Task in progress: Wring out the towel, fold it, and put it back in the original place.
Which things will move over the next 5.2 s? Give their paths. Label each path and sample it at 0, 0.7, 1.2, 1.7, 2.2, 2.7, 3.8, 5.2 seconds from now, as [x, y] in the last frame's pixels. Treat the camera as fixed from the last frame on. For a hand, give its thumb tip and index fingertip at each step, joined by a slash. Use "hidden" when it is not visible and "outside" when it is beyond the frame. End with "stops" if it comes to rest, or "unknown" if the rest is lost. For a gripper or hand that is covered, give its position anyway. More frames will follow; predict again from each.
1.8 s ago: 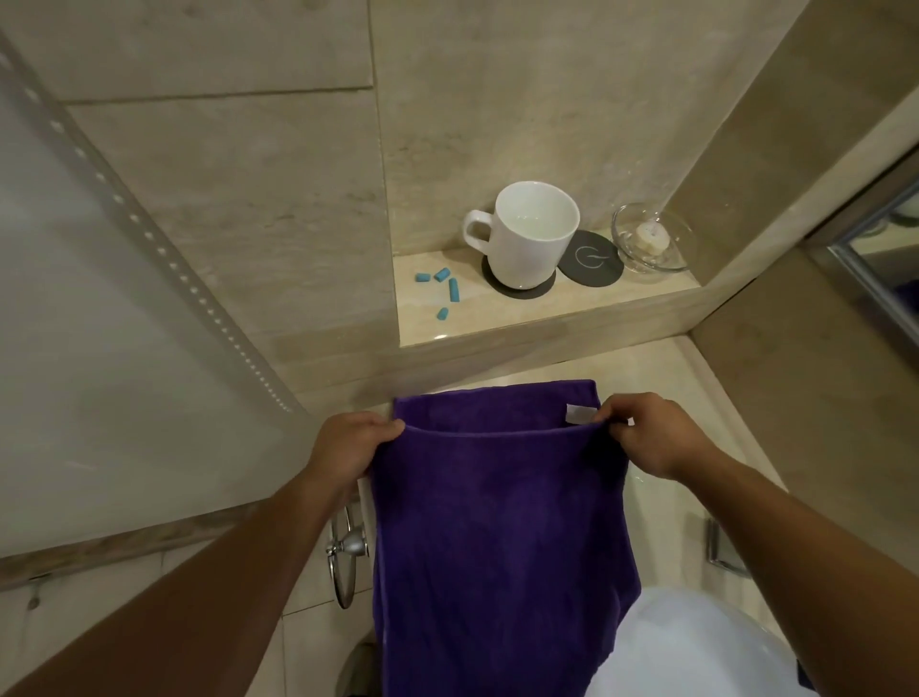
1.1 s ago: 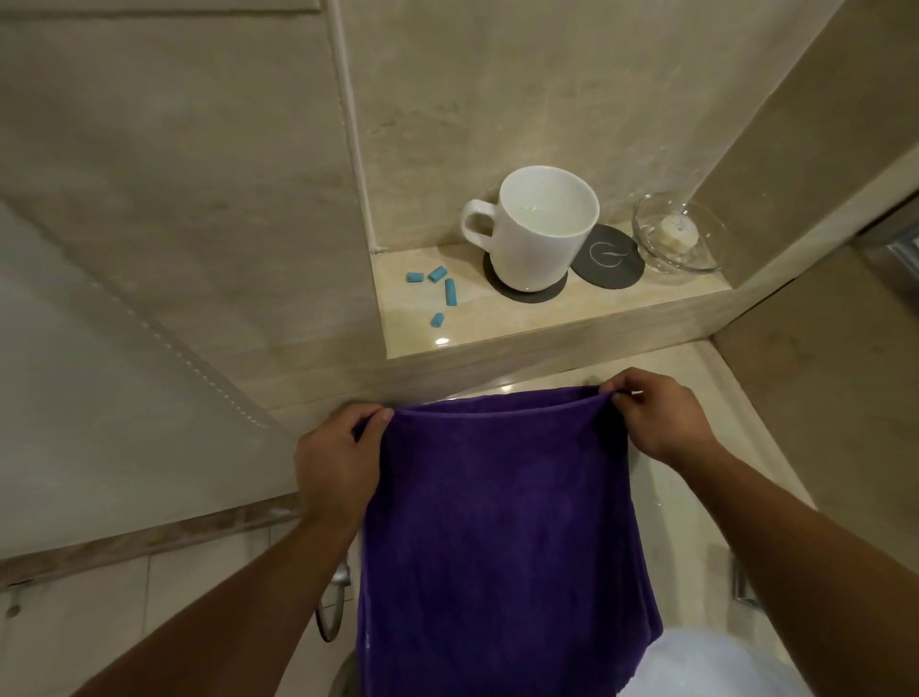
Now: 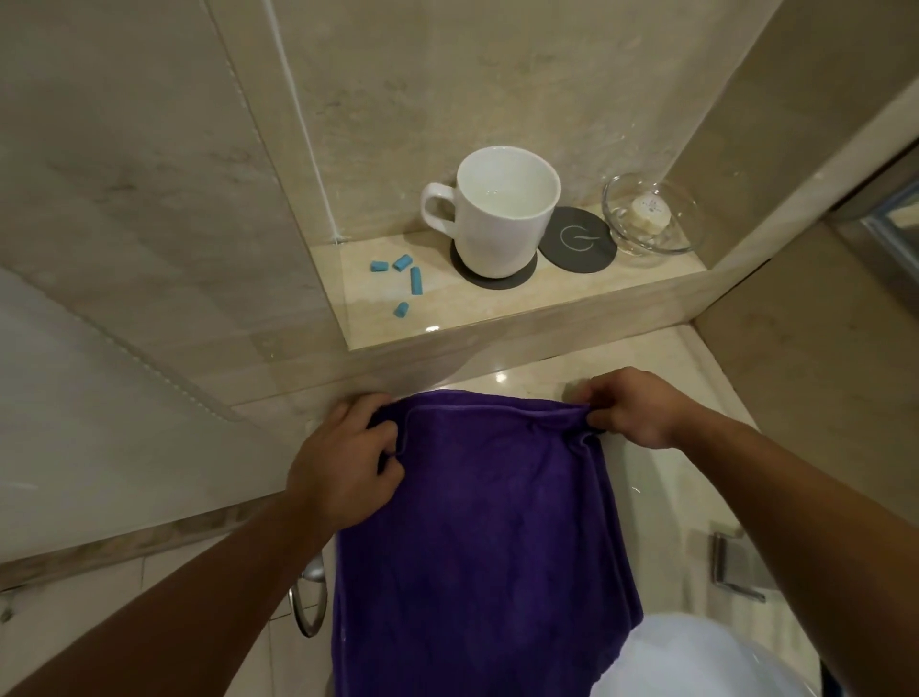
purple towel: [481, 553] [487, 561] [494, 565] [495, 570] [512, 654] outside hidden hidden
left hand: [396, 460]/[384, 466] [407, 451]/[407, 451] [417, 429]/[412, 428] [394, 405]/[403, 380] [358, 456]/[365, 433] [170, 575]/[230, 642] unknown
right hand: [593, 420]/[572, 417] [619, 415]/[604, 416] [631, 419]/[613, 420] [659, 427]/[635, 427] [787, 462]/[744, 472] outside unknown

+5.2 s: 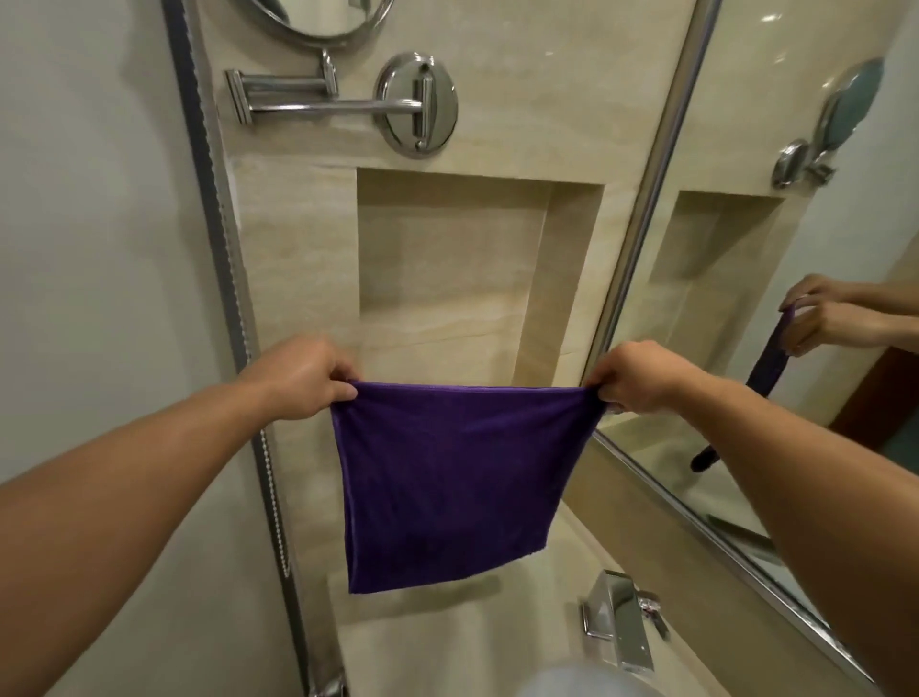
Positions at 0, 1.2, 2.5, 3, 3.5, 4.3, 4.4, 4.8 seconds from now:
purple towel: [457, 481] [470, 692] [451, 656] [452, 642] [446, 628] [442, 614] [446, 618] [434, 624]
left hand: [354, 391]/[363, 392] outside [369, 605]/[372, 588] [358, 632]/[358, 629] [385, 612]/[363, 626] [354, 625]/[346, 630] [354, 627]/[348, 634] [349, 627]/[359, 625]
right hand: [612, 389]/[588, 396] [621, 685]/[604, 693] [510, 576]/[499, 563] [495, 539]/[487, 534] [466, 598]/[472, 579] [421, 687]/[443, 691] [422, 696]/outside outside

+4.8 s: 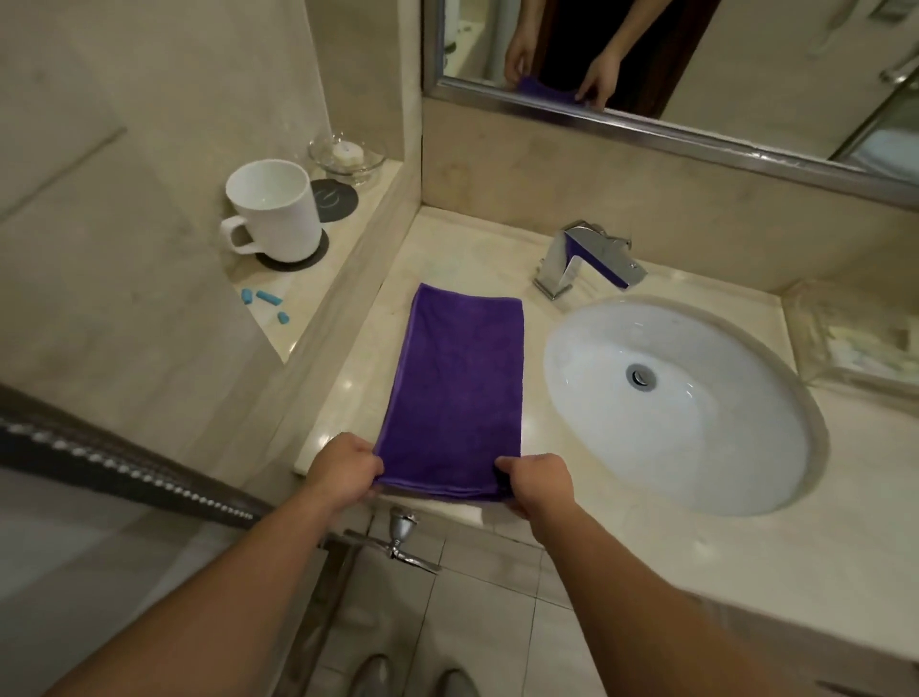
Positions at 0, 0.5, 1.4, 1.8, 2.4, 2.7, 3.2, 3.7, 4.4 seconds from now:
purple towel: [457, 391] [446, 401] [438, 386] [447, 374] [458, 378] [460, 376] [462, 374] stops
left hand: [378, 471]/[383, 459] [329, 483]/[385, 453] [366, 386]/[374, 384] [384, 344]/[391, 347] [408, 319]/[409, 333] [410, 312]/[411, 329] [412, 310]/[405, 326] [453, 363]/[447, 333] [441, 355]/[426, 316]
right hand: [498, 461]/[506, 478] [516, 520]/[488, 476] [509, 410]/[506, 421] [528, 368]/[516, 381] [516, 331]/[515, 342] [518, 329]/[514, 341] [516, 323]/[520, 333] [467, 356]/[477, 329] [476, 353]/[502, 321]

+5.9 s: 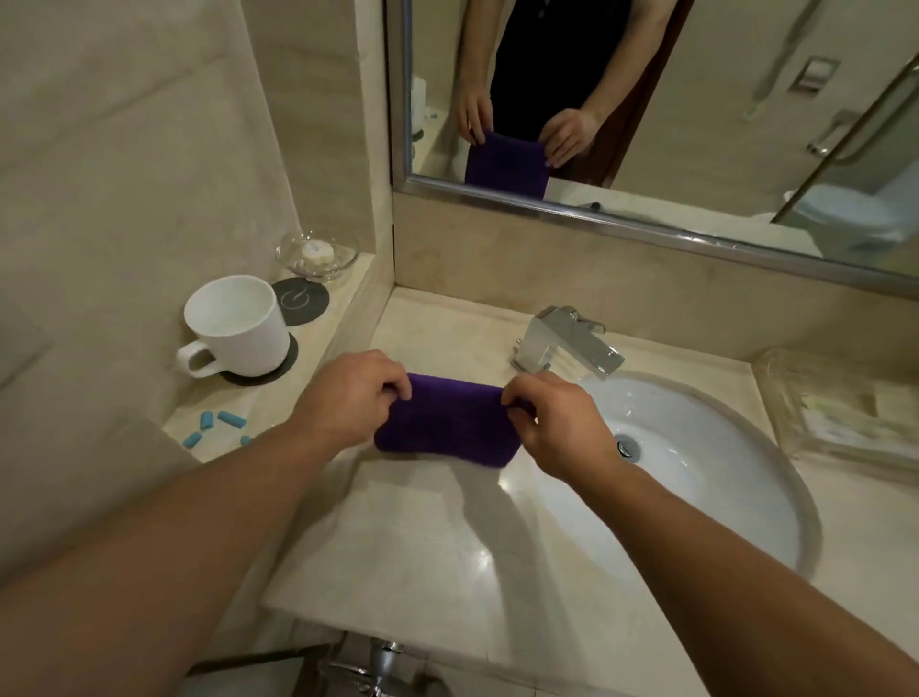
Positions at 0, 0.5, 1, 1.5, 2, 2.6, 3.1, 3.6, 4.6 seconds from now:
purple towel: [448, 420] [502, 367] [679, 241] outside outside outside outside outside [895, 403]
left hand: [388, 391]/[408, 397] [436, 326]/[449, 302] [569, 109]/[609, 70] outside outside outside outside [917, 313]/outside [889, 414]/[860, 418]
right hand: [516, 410]/[505, 402] [596, 346]/[586, 323] [910, 167]/[889, 119] outside outside outside outside outside outside

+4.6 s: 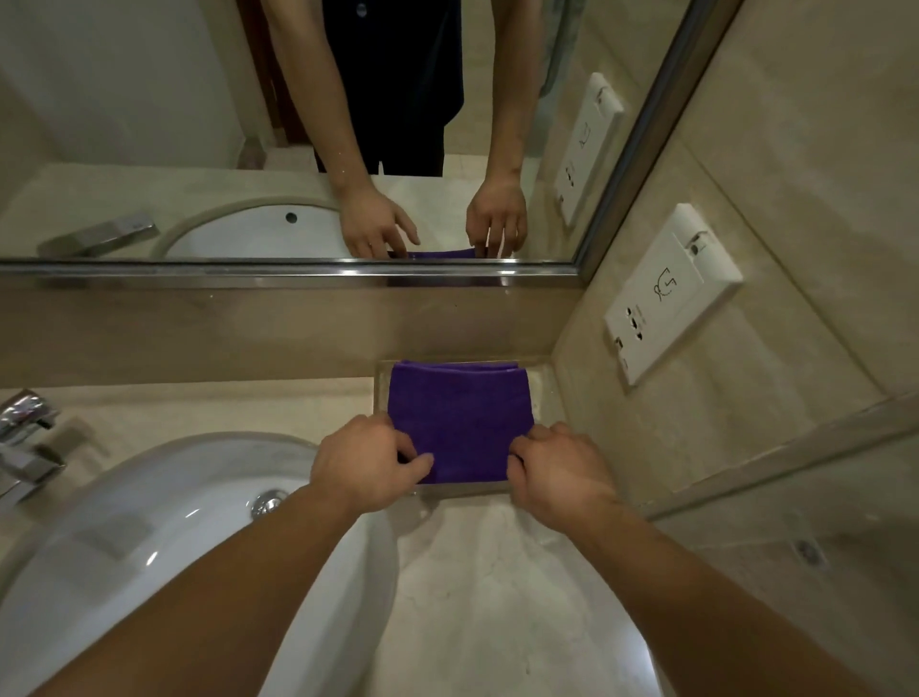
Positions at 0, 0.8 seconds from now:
left hand: [429, 448]/[419, 452] [469, 409]/[449, 360]
right hand: [513, 450]/[515, 451] [485, 400]/[514, 361]

